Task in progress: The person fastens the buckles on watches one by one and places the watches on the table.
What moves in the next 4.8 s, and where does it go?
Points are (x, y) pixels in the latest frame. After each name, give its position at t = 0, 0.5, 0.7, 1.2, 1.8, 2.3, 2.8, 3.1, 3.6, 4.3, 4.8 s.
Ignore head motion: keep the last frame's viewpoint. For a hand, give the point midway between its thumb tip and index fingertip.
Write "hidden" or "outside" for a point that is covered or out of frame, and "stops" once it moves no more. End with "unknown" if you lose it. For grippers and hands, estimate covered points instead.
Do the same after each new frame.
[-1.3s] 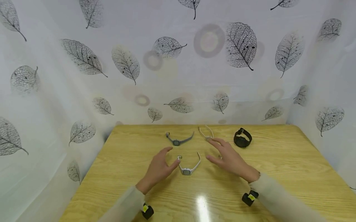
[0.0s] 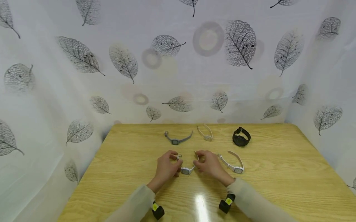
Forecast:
white watch with gray face: (186, 170) (187, 170) (187, 170) (188, 163) (189, 163) (189, 162) (190, 163) (190, 164) (190, 166) (190, 163) (191, 162)
left hand: (180, 159) (181, 160) (180, 160) (181, 151) (180, 150) (180, 148) (182, 148) (183, 149) (183, 150) (183, 146) (186, 148)
right hand: (193, 158) (194, 159) (194, 159) (195, 151) (196, 148) (197, 145) (196, 146) (194, 148) (194, 148) (192, 152) (192, 151)

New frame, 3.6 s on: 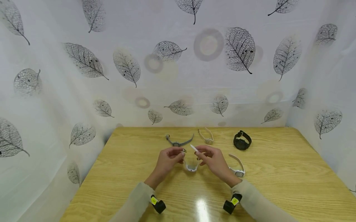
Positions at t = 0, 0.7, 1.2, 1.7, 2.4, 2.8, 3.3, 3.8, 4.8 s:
white watch with gray face: (191, 168) (191, 165) (192, 164) (193, 166) (193, 164) (192, 165) (192, 165) (192, 165) (187, 154)
left hand: (184, 152) (184, 148) (187, 150) (189, 152) (186, 149) (188, 152) (188, 152) (190, 154) (191, 150)
right hand: (195, 151) (193, 155) (193, 154) (192, 154) (193, 154) (191, 155) (192, 157) (190, 157) (190, 143)

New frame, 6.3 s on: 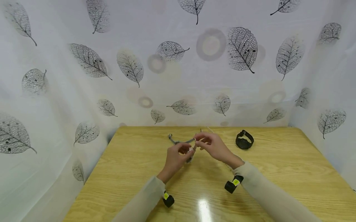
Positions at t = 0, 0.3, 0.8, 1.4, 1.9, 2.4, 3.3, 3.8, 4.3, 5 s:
right hand: (194, 141) (194, 141) (194, 141) (193, 142) (193, 144) (194, 143) (195, 143) (195, 148) (196, 149) (197, 152)

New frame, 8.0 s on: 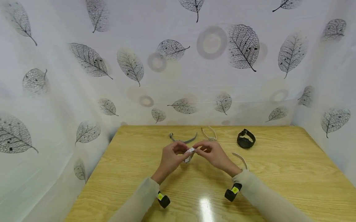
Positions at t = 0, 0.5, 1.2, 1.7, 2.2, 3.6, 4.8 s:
left hand: (190, 151) (189, 151) (188, 149) (188, 149) (183, 140) (184, 150) (183, 159)
right hand: (194, 149) (192, 151) (192, 148) (192, 149) (191, 143) (190, 150) (188, 159)

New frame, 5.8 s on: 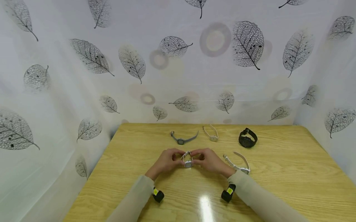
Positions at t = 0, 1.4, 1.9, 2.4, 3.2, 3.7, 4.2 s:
left hand: (185, 159) (187, 153) (195, 150) (208, 152) (224, 153) (233, 160) (235, 161)
right hand: (190, 160) (203, 150) (225, 146) (247, 151) (252, 154) (244, 157) (242, 160)

